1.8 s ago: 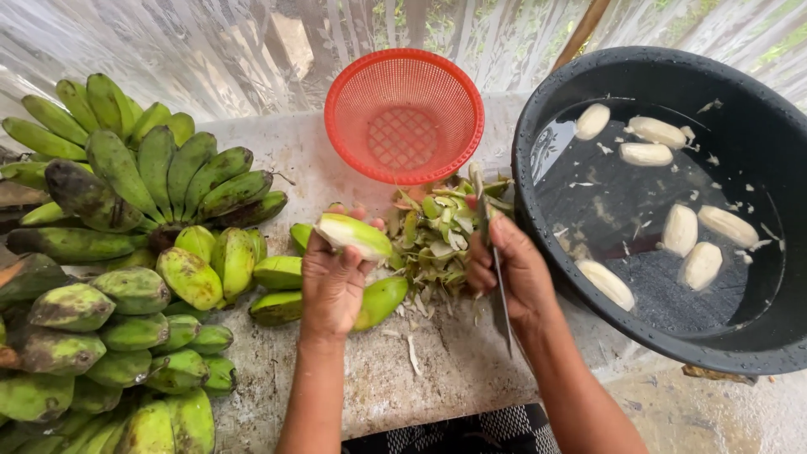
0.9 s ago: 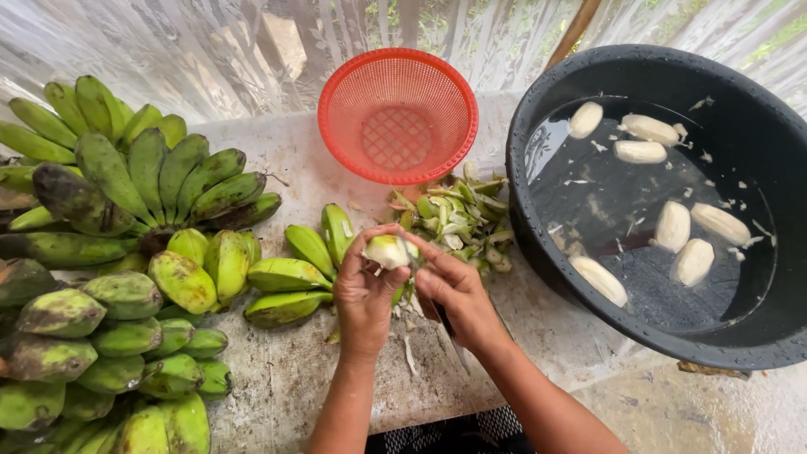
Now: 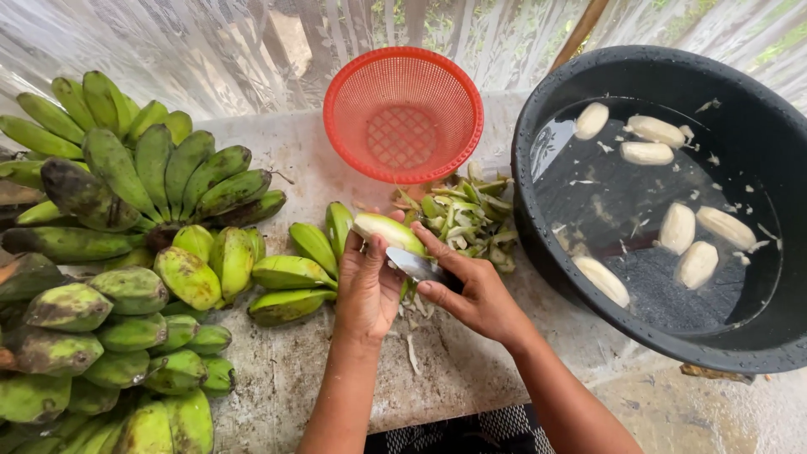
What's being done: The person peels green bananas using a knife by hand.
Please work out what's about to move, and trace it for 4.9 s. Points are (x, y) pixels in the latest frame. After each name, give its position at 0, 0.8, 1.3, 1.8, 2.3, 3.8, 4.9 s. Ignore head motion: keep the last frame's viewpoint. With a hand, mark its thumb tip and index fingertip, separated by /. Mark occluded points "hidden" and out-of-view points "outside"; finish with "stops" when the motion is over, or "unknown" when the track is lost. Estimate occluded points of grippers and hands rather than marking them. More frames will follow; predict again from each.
green banana being peeled: (387, 235) (393, 244) (396, 235) (403, 245) (408, 250) (393, 243) (387, 243)
kitchen knife: (421, 267) (454, 293) (425, 269) (431, 273) (456, 296) (440, 286) (426, 276)
left hand: (376, 240)/(373, 215) (385, 254)/(383, 219) (389, 252)/(383, 210) (417, 270)/(402, 223) (429, 269)/(405, 229) (393, 261)/(378, 221) (367, 250)/(372, 219)
right hand: (418, 292)/(419, 227) (447, 272)/(425, 241) (424, 293)/(419, 241) (428, 290)/(421, 235) (452, 252)/(435, 241) (425, 279)/(420, 237) (427, 297)/(419, 244)

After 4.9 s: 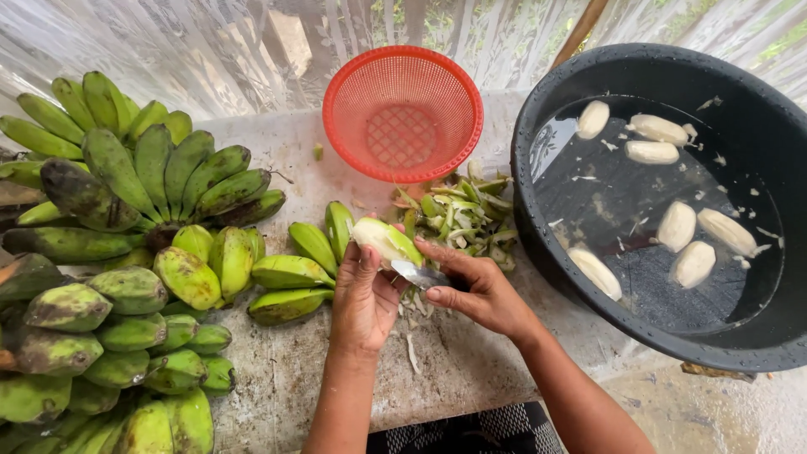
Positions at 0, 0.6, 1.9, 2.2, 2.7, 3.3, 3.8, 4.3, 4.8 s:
green banana being peeled: (386, 243) (397, 251) (395, 253) (395, 257) (405, 249) (411, 256) (404, 262) (400, 242) (403, 245)
kitchen knife: (425, 276) (459, 307) (441, 303) (450, 309) (424, 269) (454, 301) (462, 292) (434, 284) (452, 292)
left hand: (366, 251)/(371, 219) (388, 261)/(388, 218) (395, 267)/(395, 237) (393, 265)/(391, 238) (413, 272)/(401, 233) (418, 272)/(406, 239) (405, 281)/(402, 239) (403, 257)/(394, 222) (411, 264)/(396, 224)
right hand: (427, 297)/(418, 244) (452, 278)/(440, 261) (431, 297)/(424, 258) (446, 279)/(430, 254) (427, 290)/(442, 222) (446, 269)/(425, 245) (456, 263)/(442, 254) (425, 285)/(422, 232) (437, 264)/(424, 243)

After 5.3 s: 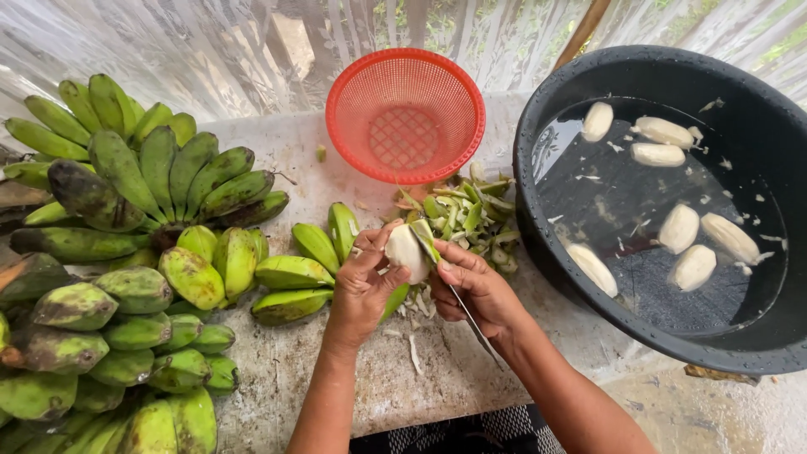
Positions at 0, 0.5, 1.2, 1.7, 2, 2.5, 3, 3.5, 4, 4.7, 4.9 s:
green banana being peeled: (406, 252) (394, 276) (360, 231) (381, 238) (383, 238) (390, 245) (391, 245) (402, 250) (402, 264) stops
kitchen knife: (458, 296) (463, 298) (437, 250) (412, 280) (417, 275) (490, 279) (441, 247) (422, 261) (474, 279) (447, 266) (428, 273)
left hand: (410, 270)/(400, 224) (381, 286)/(392, 243) (349, 235)/(344, 207) (370, 242)/(363, 206) (372, 245)/(368, 210) (370, 242)/(375, 206) (367, 229)/(392, 208) (385, 238)/(404, 220) (391, 248)/(410, 230) stops
right hand: (445, 266)/(423, 243) (454, 278)/(429, 272) (435, 273)/(445, 210) (409, 303)/(405, 240) (416, 297)/(408, 249) (478, 232)/(470, 201) (440, 271)/(458, 203) (421, 286)/(427, 210) (455, 261)/(432, 218) (441, 283)/(432, 226) (428, 297)/(427, 227)

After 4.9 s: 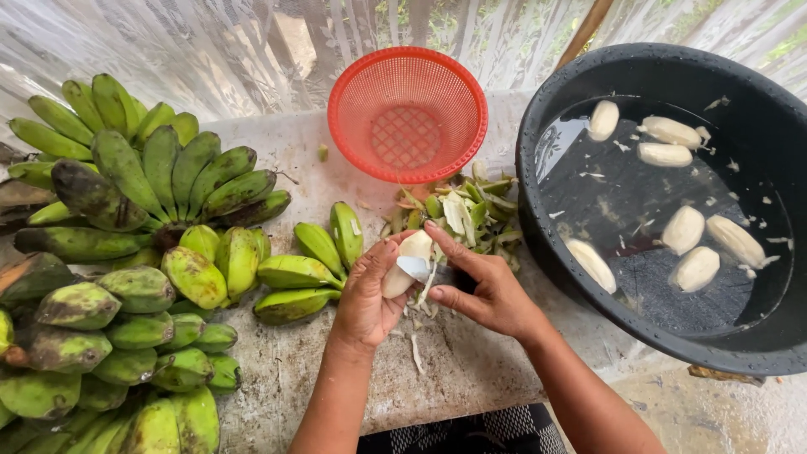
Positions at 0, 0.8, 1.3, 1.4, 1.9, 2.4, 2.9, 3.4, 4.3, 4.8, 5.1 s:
green banana being peeled: (406, 262) (402, 256) (397, 243) (401, 246) (406, 242) (408, 241) (402, 240) stops
kitchen knife: (431, 272) (443, 247) (441, 237) (442, 232) (410, 282) (432, 271) (405, 281) (427, 256) (439, 241) (422, 264) (424, 266)
left hand: (390, 246)/(412, 235) (382, 237)/(408, 226) (377, 226)/(400, 204) (386, 229)/(404, 206) (398, 231)/(408, 206) (388, 226)/(406, 207) (387, 226)/(405, 208) (391, 227)/(403, 206) (394, 226)/(399, 203) stops
right hand: (431, 297)/(431, 226) (438, 263)/(440, 212) (447, 250)/(450, 257) (446, 243)/(456, 245) (421, 296)/(438, 292) (436, 278)/(442, 277) (417, 291)/(436, 285) (424, 272)/(438, 272) (437, 255)/(449, 261) (426, 279)/(447, 275) (427, 279)/(442, 276)

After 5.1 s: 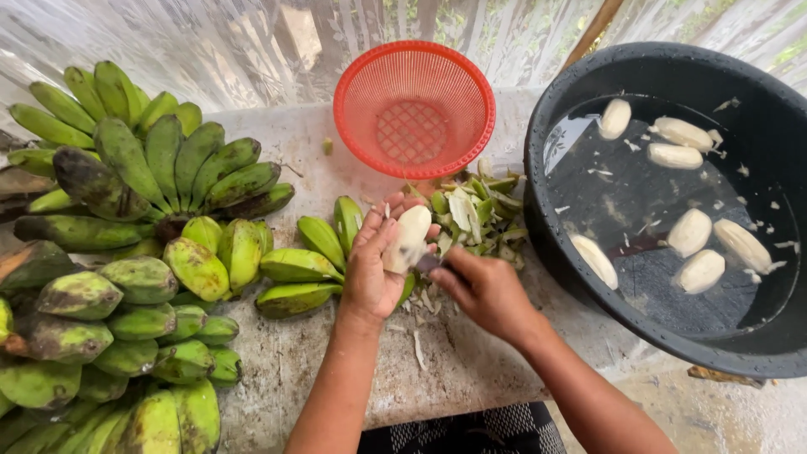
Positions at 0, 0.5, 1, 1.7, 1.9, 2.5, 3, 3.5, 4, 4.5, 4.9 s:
kitchen knife: (429, 262) (456, 228) (418, 267) (420, 275) (452, 229) (438, 243) (418, 274) (417, 275) (435, 258) (426, 270) (447, 223)
left hand: (395, 221)/(401, 196) (387, 226)/(395, 195) (383, 213)/(404, 195) (391, 216)/(407, 198) (387, 210)/(408, 196) (384, 213)/(408, 199) (395, 218)/(417, 200) (397, 218)/(417, 202) (401, 223)/(408, 198) (395, 223)/(394, 198) (388, 217)/(408, 204)
right hand: (431, 276)/(447, 273) (450, 242)/(460, 250) (421, 279)/(436, 275) (423, 286)/(442, 280) (444, 237)/(455, 249) (433, 257)/(444, 264) (420, 283)/(430, 273) (419, 289)/(436, 284) (434, 272)/(451, 269) (420, 285)/(443, 283) (443, 235)/(458, 249)

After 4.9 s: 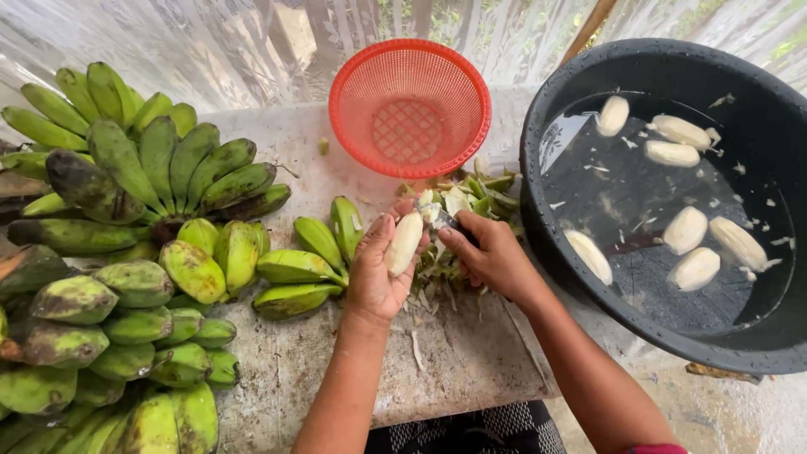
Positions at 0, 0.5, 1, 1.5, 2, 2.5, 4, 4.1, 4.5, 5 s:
green banana being peeled: (403, 243) (403, 243) (404, 238) (402, 238) (401, 237) (401, 234) (398, 228) (410, 235) stops
kitchen knife: (445, 223) (422, 279) (425, 270) (424, 264) (430, 251) (418, 259) (425, 258) (460, 219) (447, 236) (439, 248)
left hand: (386, 218)/(406, 204) (387, 216)/(396, 193) (395, 220)/(387, 190) (389, 219)/(381, 185) (391, 220)/(378, 185) (388, 216)/(383, 192) (365, 203)/(401, 195) (394, 211)/(412, 197) (391, 214)/(414, 202) (399, 217)/(421, 204)
right hand: (441, 235)/(457, 249) (419, 289)/(438, 285) (419, 285)/(439, 281) (417, 282)/(439, 278) (425, 264)/(442, 261) (417, 276)/(439, 273) (432, 268)/(449, 264) (452, 234)/(467, 239) (448, 255)/(454, 257) (444, 254)/(444, 254)

